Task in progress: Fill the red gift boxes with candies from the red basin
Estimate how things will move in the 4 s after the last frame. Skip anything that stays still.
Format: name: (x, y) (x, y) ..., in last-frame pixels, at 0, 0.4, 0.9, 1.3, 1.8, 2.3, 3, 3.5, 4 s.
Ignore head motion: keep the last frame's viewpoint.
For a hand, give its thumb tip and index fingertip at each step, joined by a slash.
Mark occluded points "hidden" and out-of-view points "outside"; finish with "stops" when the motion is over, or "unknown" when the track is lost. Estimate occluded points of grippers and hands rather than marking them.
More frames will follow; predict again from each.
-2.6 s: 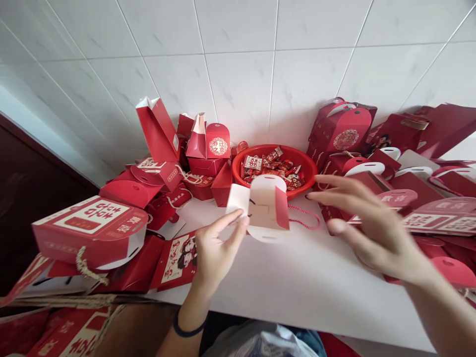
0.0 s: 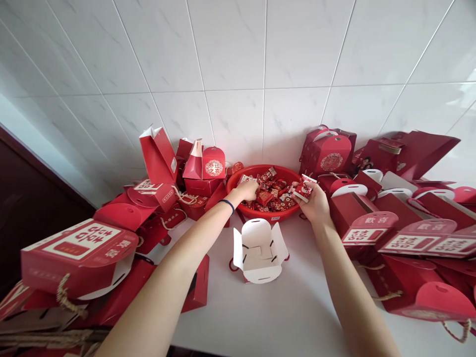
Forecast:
handful of red wrapped candies: (304, 189) (301, 189) (298, 190) (297, 190) (297, 190) (288, 191) (296, 190) stops
right hand: (303, 183)/(301, 181) (298, 181)/(297, 181) (296, 183)/(294, 181) (294, 183)/(293, 181) (293, 183)/(292, 182) (285, 183)/(285, 183) (292, 182)/(293, 179) (293, 182)/(292, 179) (296, 180)/(292, 180)

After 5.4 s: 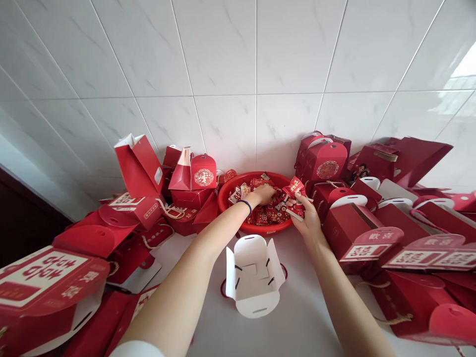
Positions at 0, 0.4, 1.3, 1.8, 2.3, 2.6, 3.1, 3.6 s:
small red gift box with white interior and cord handles: (253, 277) (253, 277) (253, 277) (259, 282) stops
handful of red wrapped candies: (295, 198) (294, 198) (275, 210) (267, 228) (256, 255) (256, 282) hidden hidden
left hand: (269, 197)/(275, 197) (277, 200)/(278, 194) (250, 246)/(258, 243) (229, 266)/(242, 242) (231, 265)/(243, 242) (230, 266)/(239, 244) (257, 271)/(239, 232) (259, 275)/(250, 252)
right hand: (293, 193)/(299, 198) (292, 192)/(296, 196) (275, 231)/(279, 219) (248, 251)/(251, 243) (240, 257)/(235, 256) (270, 255)/(266, 243) (271, 302)/(267, 272) (271, 316)/(282, 281)

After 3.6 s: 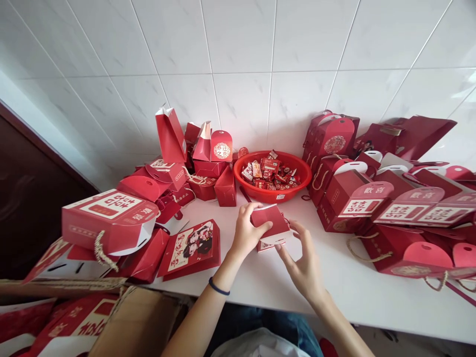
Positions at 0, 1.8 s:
small red gift box with white interior and cord handles: (271, 227) outside
left hand: (269, 221)/(262, 205) (284, 259)/(287, 263)
right hand: (280, 241)/(288, 221) outside

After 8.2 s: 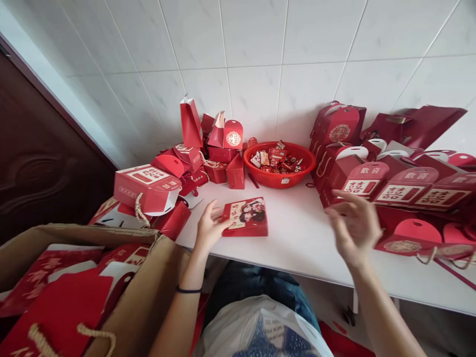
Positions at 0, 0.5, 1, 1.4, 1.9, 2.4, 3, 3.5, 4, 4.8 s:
red gift bag with cartoon wedding couple: (245, 216) (264, 201) (268, 210) (265, 207) stops
handful of red wrapped candies: hidden hidden hidden hidden hidden hidden (289, 149) (301, 149) stops
left hand: (231, 219)/(218, 201) (250, 193)/(257, 180) (265, 182)/(276, 181) (266, 169)/(273, 165) (273, 178)/(275, 173) (274, 163)/(277, 151) (278, 154)/(282, 146) (266, 149)/(272, 145) (283, 159)/(283, 161) (287, 150)/(289, 154)
right hand: (331, 209)/(342, 194) (283, 198)/(290, 184) (278, 193)/(271, 184) (281, 184)/(275, 177) (288, 145)/(287, 152) (289, 149)/(289, 151) (285, 148)/(288, 152) (297, 144)/(299, 148) (300, 145)/(303, 149) (303, 144)/(304, 145)

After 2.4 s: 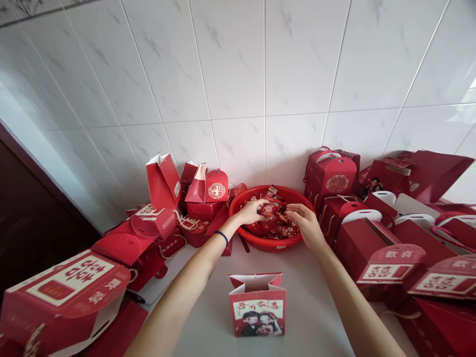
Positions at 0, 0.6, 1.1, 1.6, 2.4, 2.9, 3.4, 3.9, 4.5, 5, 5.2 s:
red gift bag with cartoon wedding couple: (258, 308) (258, 308) (258, 308) (258, 308) (258, 308) (258, 308) (258, 308) (262, 305) (266, 272) stops
handful of red wrapped candies: hidden (285, 208) (300, 207) (303, 209) (301, 205) (300, 205) (281, 207) (279, 257) (273, 238) (269, 238) (257, 249)
left hand: (269, 220)/(272, 203) (272, 211)/(277, 201) (258, 202)/(265, 196) (279, 213)/(279, 215) (282, 203)/(286, 207) (287, 215)/(286, 214) (267, 211)/(275, 207) (245, 280)/(253, 277) (255, 260)/(259, 239) stops
right hand: (285, 210)/(286, 207) (280, 209)/(284, 209) (294, 203)/(297, 205) (298, 203)/(302, 204) (301, 200)/(303, 200) (301, 201)/(303, 200) (285, 209)/(287, 206) (276, 259)/(276, 250) (266, 240)/(262, 239) (264, 240)/(259, 241) (255, 247)/(253, 247)

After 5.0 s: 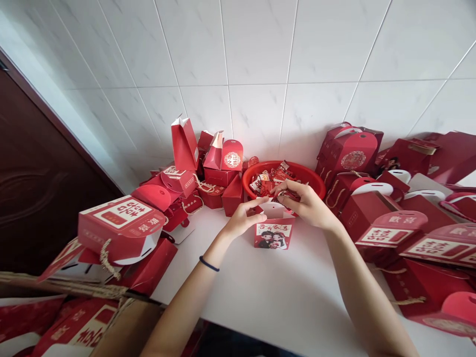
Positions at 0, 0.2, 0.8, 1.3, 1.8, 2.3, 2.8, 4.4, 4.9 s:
red gift bag with cartoon wedding couple: (273, 230) (273, 231) (273, 230) (271, 229) (270, 230) (299, 239) hidden (390, 157) (386, 156)
handful of red wrapped candies: (283, 196) (272, 204) hidden hidden hidden hidden hidden hidden hidden
left hand: (267, 216)/(271, 198) (267, 216)/(272, 200) (268, 215)/(270, 199) (264, 213)/(263, 210) (264, 214)/(262, 204) (250, 208)/(254, 205) (261, 216)/(262, 215) (274, 233)/(276, 236) (275, 235)/(276, 238)
right hand: (278, 197)/(273, 198) (270, 202)/(268, 202) (279, 193)/(275, 192) (286, 202)/(283, 205) (283, 217)/(287, 225) (331, 228)/(328, 232) unknown

